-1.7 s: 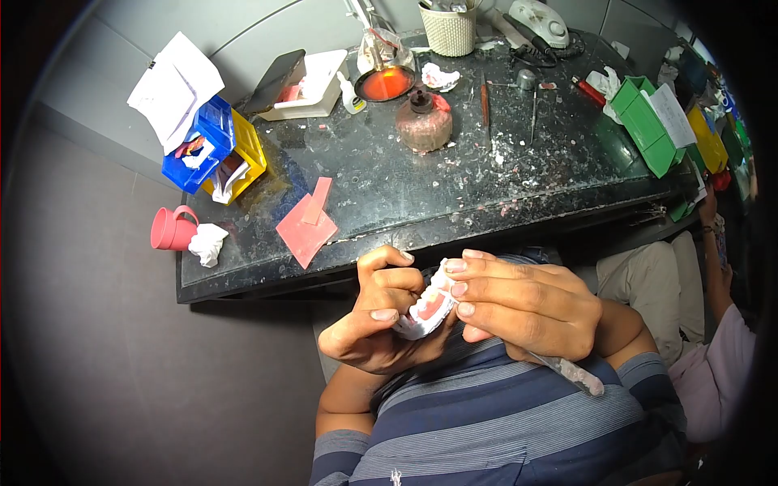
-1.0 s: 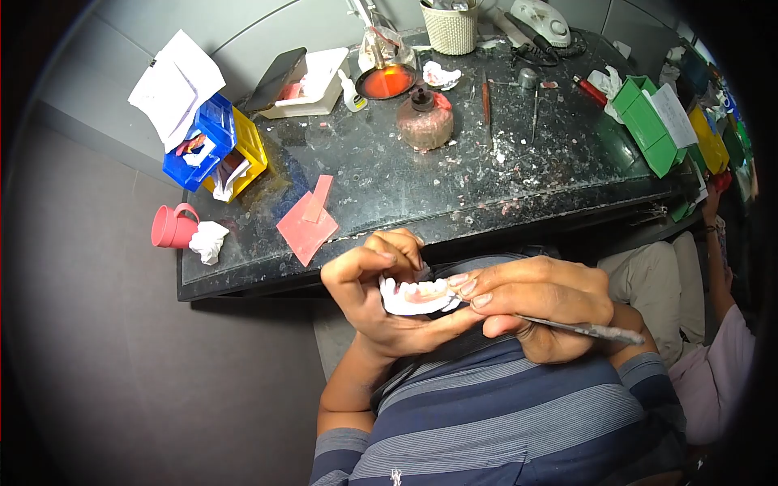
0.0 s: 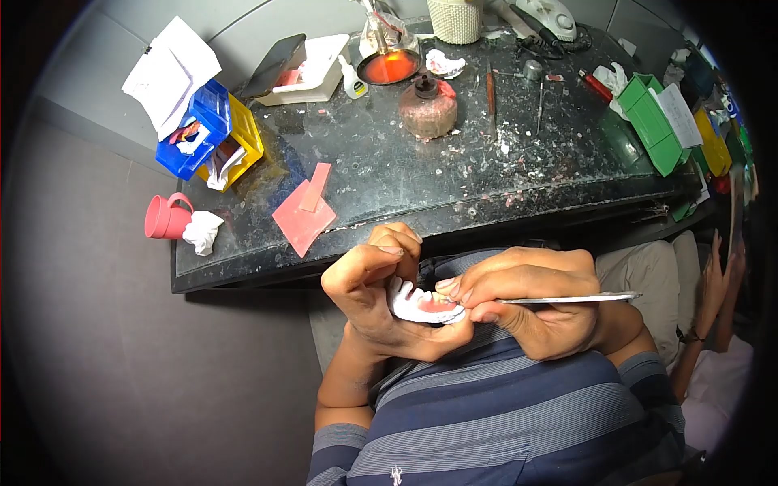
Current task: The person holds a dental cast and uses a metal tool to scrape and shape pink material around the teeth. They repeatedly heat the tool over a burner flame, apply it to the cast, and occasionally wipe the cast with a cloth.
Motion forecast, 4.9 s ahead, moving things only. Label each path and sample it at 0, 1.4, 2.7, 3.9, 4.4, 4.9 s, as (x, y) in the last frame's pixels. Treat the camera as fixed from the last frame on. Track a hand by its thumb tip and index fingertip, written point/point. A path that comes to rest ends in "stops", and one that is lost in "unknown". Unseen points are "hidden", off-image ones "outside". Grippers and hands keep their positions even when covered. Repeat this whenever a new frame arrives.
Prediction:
flat metal wax knife: (550, 300) (542, 270) (527, 262) (574, 284) (553, 350) (551, 341)
left hand: (468, 298)/(392, 256) (471, 336)/(418, 232) (467, 352)/(430, 232) (478, 294)/(392, 308) (460, 288)/(387, 311) (464, 294)/(390, 306)
right hand: (476, 312)/(474, 296) (478, 315)/(473, 304) (480, 312)/(469, 310) (525, 304)/(516, 266) (479, 330)/(475, 308) (483, 325)/(479, 307)

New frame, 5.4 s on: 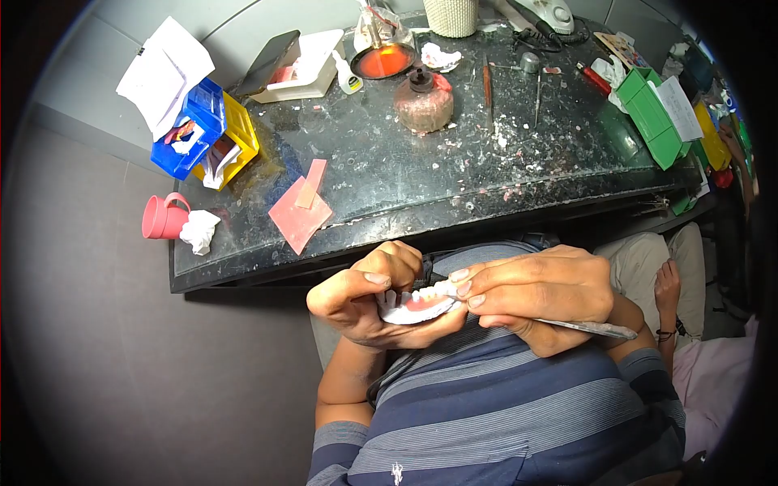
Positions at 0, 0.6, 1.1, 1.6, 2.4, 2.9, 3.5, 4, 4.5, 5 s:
white dental cast with pink wax: (417, 304) (416, 301) (418, 300) (424, 283) (438, 259) (438, 259) (439, 266) (441, 259) (422, 267) (432, 311)
flat metal wax knife: (550, 321) (547, 323) (551, 282) (575, 263) (541, 302) (545, 305) (549, 305) (548, 295) (564, 281) (535, 308)
left hand: (470, 306)/(376, 279) (473, 302)/(371, 279) (473, 296)/(377, 274) (468, 279)/(384, 263) (466, 272)/(401, 252) (467, 273)/(404, 257) (468, 276)/(407, 268) (469, 272)/(409, 262) (478, 304)/(398, 231) (461, 355)/(440, 183)
right hand: (484, 320)/(479, 303) (477, 315)/(473, 299) (502, 278)/(498, 258) (519, 267)/(509, 239) (485, 296)/(480, 273) (490, 302)/(485, 276) (492, 303)/(488, 278) (492, 289)/(489, 265) (519, 312)/(512, 269) (475, 328)/(475, 306)

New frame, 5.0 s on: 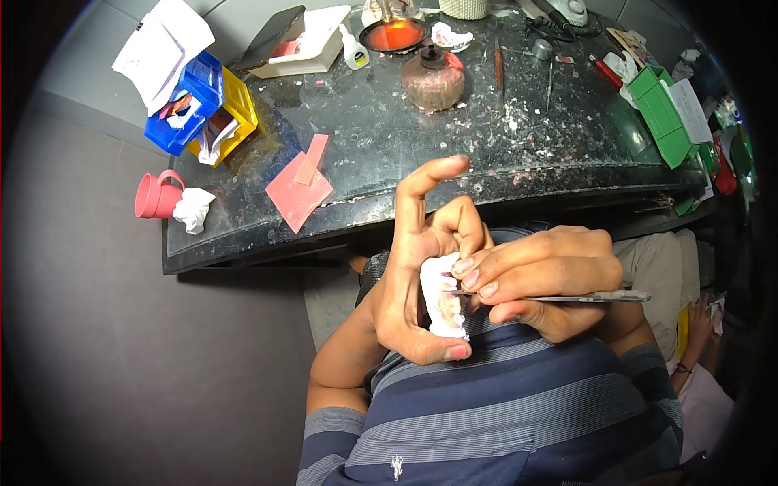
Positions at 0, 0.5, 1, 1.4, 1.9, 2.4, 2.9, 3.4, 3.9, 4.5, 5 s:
white dental cast with pink wax: (442, 296) (440, 300) (437, 301) (437, 301) (441, 298) (438, 289) (438, 285) (426, 281) (402, 263) (410, 249) (442, 209)
flat metal wax knife: (553, 298) (559, 312) (555, 311) (555, 310) (556, 286) (553, 293) (552, 290) (548, 259) (612, 126) (606, 108) (583, 105)
left hand: (471, 345)/(454, 159) (465, 351)/(441, 153) (459, 349)/(439, 154) (458, 349)/(438, 153) (466, 338)/(441, 153) (467, 331)/(443, 154) (466, 325)/(438, 153) (453, 330)/(428, 151) (336, 232)/(434, 224) (360, 173)/(439, 210) (377, 140)/(483, 173)
right hand: (489, 316)/(491, 293) (487, 332)/(486, 312) (489, 341)/(491, 321) (487, 342)/(490, 323) (490, 314)/(486, 296) (481, 308)/(480, 288) (487, 320)/(487, 301) (509, 295)/(504, 284) (604, 122)/(585, 116) (599, 99)/(584, 102) (595, 92)/(558, 108)

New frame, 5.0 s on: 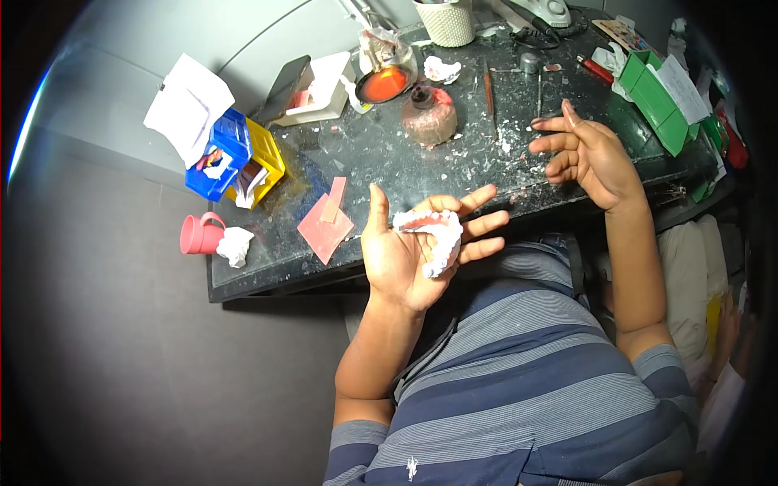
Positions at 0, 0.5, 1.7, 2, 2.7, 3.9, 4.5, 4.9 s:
white dental cast with pink wax: (434, 237) (463, 234) (324, 152) (316, 142) (338, 139) (360, 143) (338, 296) (371, 342)
flat metal wax knife: (569, 112) (549, 115) stops
round wax-covered spirit burner: (429, 117) (429, 117) (425, 113) (424, 131) (418, 170) stops
left hand: (378, 183)/(461, 203) (411, 176)/(481, 170) (318, 164)/(311, 152) (303, 151)/(301, 140) (328, 135)/(317, 122) (341, 131)/(337, 116) (325, 313)/(350, 274) (343, 353)/(385, 317)
right hand: (571, 100)/(542, 122) (479, 237)/(490, 220) (425, 140)/(445, 99) (427, 159)/(445, 115) (451, 204)/(450, 143) (452, 197)/(455, 152) (446, 188)/(445, 121) (441, 193)/(437, 124)

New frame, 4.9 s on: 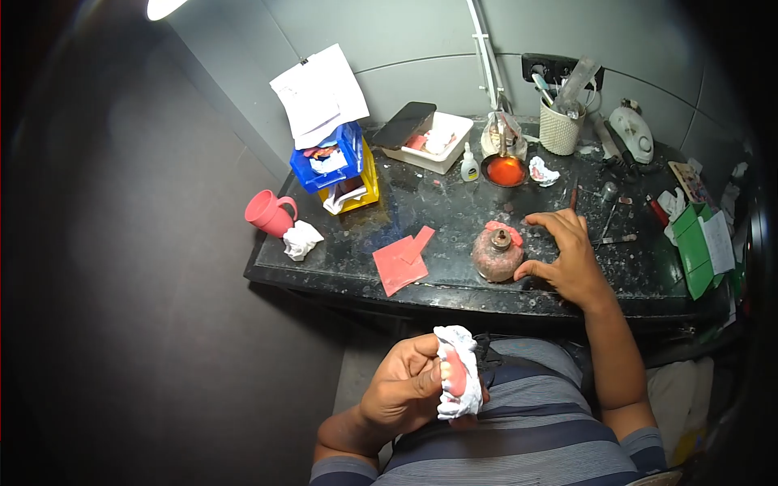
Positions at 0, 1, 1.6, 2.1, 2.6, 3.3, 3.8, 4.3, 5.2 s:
white dental cast with pink wax: (457, 372) (488, 367) (507, 343) (480, 386) (464, 394) (459, 402) (454, 366) (428, 218) (456, 216)
left hand: (436, 373)/(470, 356) (456, 364)/(483, 362) (473, 335)/(499, 344) (460, 352)/(492, 348) (443, 359)/(483, 355) (438, 370)/(484, 365) (427, 346)/(453, 334) (416, 215)/(412, 203) (432, 212)/(453, 195)
right hand: (517, 277)/(534, 221) (518, 276)/(535, 222) (595, 219)/(608, 196) (612, 225)/(619, 217) (612, 226)/(618, 220) (612, 228)/(618, 223) (614, 228)/(620, 224) (621, 232)/(626, 224) (624, 237)/(631, 232)

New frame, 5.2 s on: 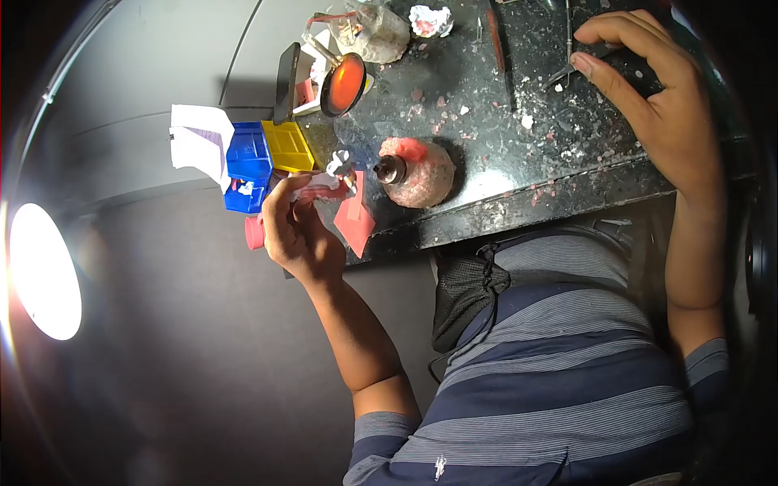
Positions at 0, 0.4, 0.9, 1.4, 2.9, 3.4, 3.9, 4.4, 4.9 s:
white dental cast with pink wax: (326, 181) (316, 230) (392, 351) (390, 403) (388, 363) (387, 353) (383, 347) (377, 326) (377, 314)
thin metal carving tool: (569, 33) (569, 33) (569, 33) (569, 33) (578, 35) (575, 15) (583, 30) (513, 197) (541, 171)
left hand: (302, 197)/(297, 176) (284, 237)/(285, 218) (365, 352)/(397, 318) (355, 380)/(395, 370) (359, 352)/(387, 339) (358, 343)/(385, 330) (352, 338)/(383, 326) (355, 331)/(384, 310) (357, 321)/(385, 306)
right hand: (580, 63)/(591, 44) (594, 61)/(593, 41) (583, 53)/(584, 40) (577, 52)/(579, 42) (585, 56)/(577, 23) (608, 50)/(604, 12) unknown

